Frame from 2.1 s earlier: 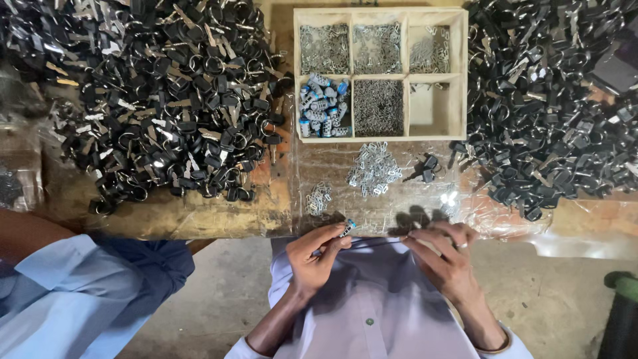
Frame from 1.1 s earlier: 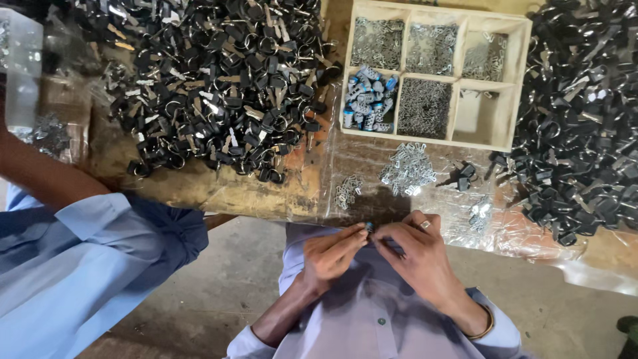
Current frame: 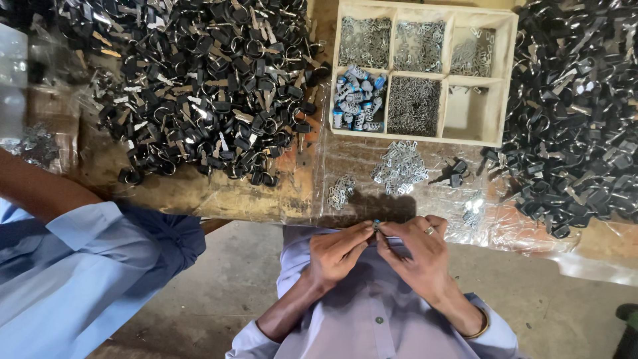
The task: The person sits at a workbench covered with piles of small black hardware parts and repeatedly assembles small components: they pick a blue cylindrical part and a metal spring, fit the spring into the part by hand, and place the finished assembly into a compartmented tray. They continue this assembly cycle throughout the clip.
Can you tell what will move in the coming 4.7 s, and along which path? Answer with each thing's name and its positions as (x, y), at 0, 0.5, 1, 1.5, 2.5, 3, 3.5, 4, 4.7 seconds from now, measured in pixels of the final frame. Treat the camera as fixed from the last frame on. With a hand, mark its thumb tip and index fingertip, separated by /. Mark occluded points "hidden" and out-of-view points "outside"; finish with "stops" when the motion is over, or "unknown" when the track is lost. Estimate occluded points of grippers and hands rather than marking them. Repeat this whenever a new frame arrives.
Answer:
left hand: (366, 239)/(368, 227) (356, 237)/(354, 226) (367, 238)/(363, 223) stops
right hand: (380, 239)/(385, 228) (385, 236)/(392, 214) (397, 234)/(395, 220) (379, 240)/(382, 218) (426, 247)/(450, 224) (431, 251)/(443, 233) (430, 261)/(422, 244) (384, 237)/(392, 228) (427, 242)/(442, 222)

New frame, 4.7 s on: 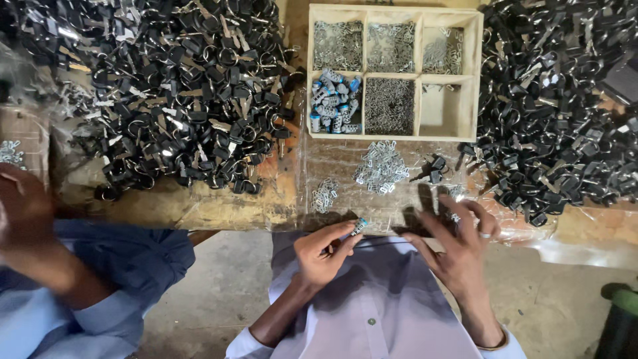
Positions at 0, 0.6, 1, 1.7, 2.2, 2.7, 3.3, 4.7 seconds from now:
lock cylinder with blue tip: (358, 227) (363, 224) (363, 223) (362, 244) (366, 230) (366, 224) (351, 218) hidden
black-headed keys on ring: (433, 170) (433, 170) (433, 170) (415, 201) (404, 219) (393, 220) (382, 218) hidden
left hand: (355, 239)/(350, 226) (356, 233)/(355, 222) (355, 234)/(354, 223) (358, 244)/(361, 236) (361, 230)/(362, 225) (365, 226)/(364, 219) (353, 218)/(357, 207) (318, 107)/(320, 91)
right hand: (412, 238)/(425, 217) (378, 231)/(376, 225) (370, 233)/(378, 225) (420, 191)/(425, 170) (398, 221)/(396, 209) (371, 222)/(370, 213) (361, 213)/(362, 205) (501, 136)/(509, 112)

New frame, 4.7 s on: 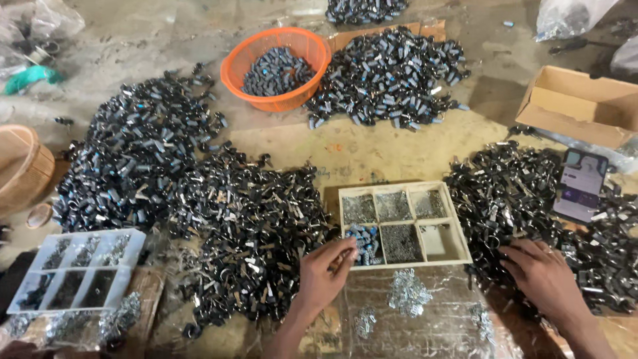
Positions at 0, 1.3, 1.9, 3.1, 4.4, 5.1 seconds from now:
lock cylinder with blue tip: hidden (370, 246) (398, 247) (397, 248) (399, 253) (400, 246)
left hand: (354, 252)/(355, 241) (385, 252)/(378, 245) (395, 253)/(398, 239) (397, 256)/(392, 242) (399, 257)/(396, 247) (393, 253)/(393, 241)
right hand: (505, 263)/(502, 243) (494, 293)/(504, 292) (433, 269)/(429, 260) (406, 246)/(401, 239) (412, 253)/(407, 245) (413, 254)/(410, 242)

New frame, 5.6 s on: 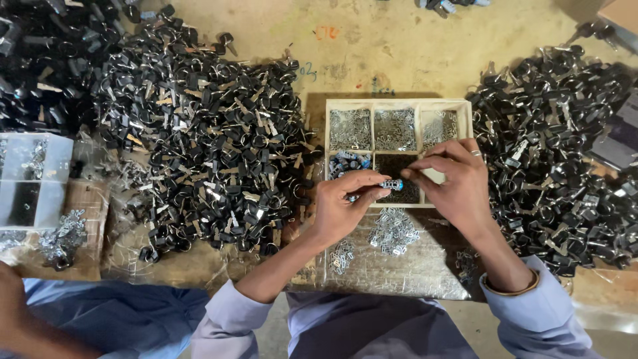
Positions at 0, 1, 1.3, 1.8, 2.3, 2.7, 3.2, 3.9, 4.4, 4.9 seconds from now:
lock cylinder with blue tip: (392, 184) (388, 188) (388, 188) (389, 187) (393, 184) (394, 184) (391, 186) (392, 185) (390, 187) (364, 258)
black-headed keys on ring: hidden hidden hidden hidden hidden hidden hidden hidden (452, 225) (447, 247)
left hand: (383, 191)/(384, 178) (384, 193)/(385, 183) (382, 194)/(383, 184) (383, 195)/(384, 183) (383, 193)/(383, 184) (383, 192)/(383, 184) (382, 193)/(383, 181) (383, 192)/(384, 182) (381, 193)/(381, 184) (357, 264)/(354, 257)
right hand: (408, 174)/(417, 166) (399, 192)/(393, 181) (401, 193)/(395, 181) (403, 188)/(394, 180) (408, 179)/(403, 167) (407, 178)/(407, 171) (406, 190)/(395, 177) (404, 194)/(390, 174) (458, 232)/(459, 218) (444, 291)/(454, 271)

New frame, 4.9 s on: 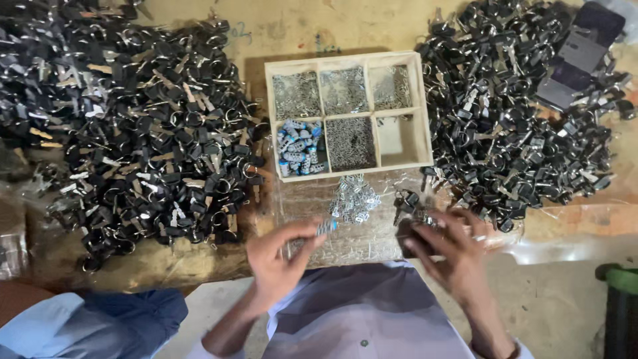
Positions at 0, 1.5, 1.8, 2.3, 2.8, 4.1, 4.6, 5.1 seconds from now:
lock cylinder with blue tip: (326, 227) (332, 256) (331, 258) (330, 258) (332, 257) (315, 259) (329, 258) (338, 259)
left hand: (320, 234)/(315, 227) (329, 268)/(323, 256) (329, 268)/(323, 257) (328, 269)/(322, 257) (329, 267)/(323, 256) (313, 270)/(306, 260) (325, 270)/(320, 261) (336, 270)/(329, 260)
right hand: (409, 247)/(415, 227) (386, 276)/(381, 267) (399, 270)/(405, 267) (375, 264)/(374, 260) (378, 262)/(383, 257) (342, 275)/(347, 240) (362, 273)/(355, 268) (350, 263)/(350, 250)

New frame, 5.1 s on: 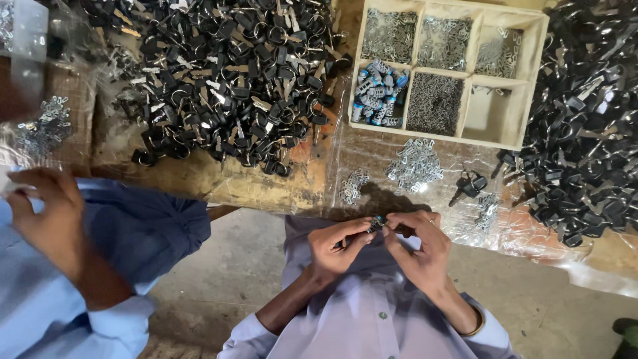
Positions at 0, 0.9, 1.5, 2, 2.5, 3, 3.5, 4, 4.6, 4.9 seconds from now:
lock cylinder with blue tip: (375, 224) (378, 226) (383, 224) (372, 221) (379, 221) (380, 221) (378, 222) (379, 221) (387, 231) (387, 228)
left hand: (368, 235)/(365, 222) (372, 235)/(369, 224) (373, 234)/(373, 224) (365, 231)/(362, 220) (371, 234)/(369, 221) (373, 233)/(370, 220) (372, 232)/(370, 219) (374, 232)/(372, 219) (379, 240)/(379, 233) (378, 237)/(377, 226)
right hand: (388, 231)/(392, 218) (403, 236)/(402, 227) (388, 235)/(391, 223) (395, 240)/(400, 219) (405, 232)/(410, 227) (403, 229)/(404, 220) (408, 223)/(405, 212) (393, 233)/(391, 223) (415, 238)/(412, 224) (449, 234)/(466, 217)

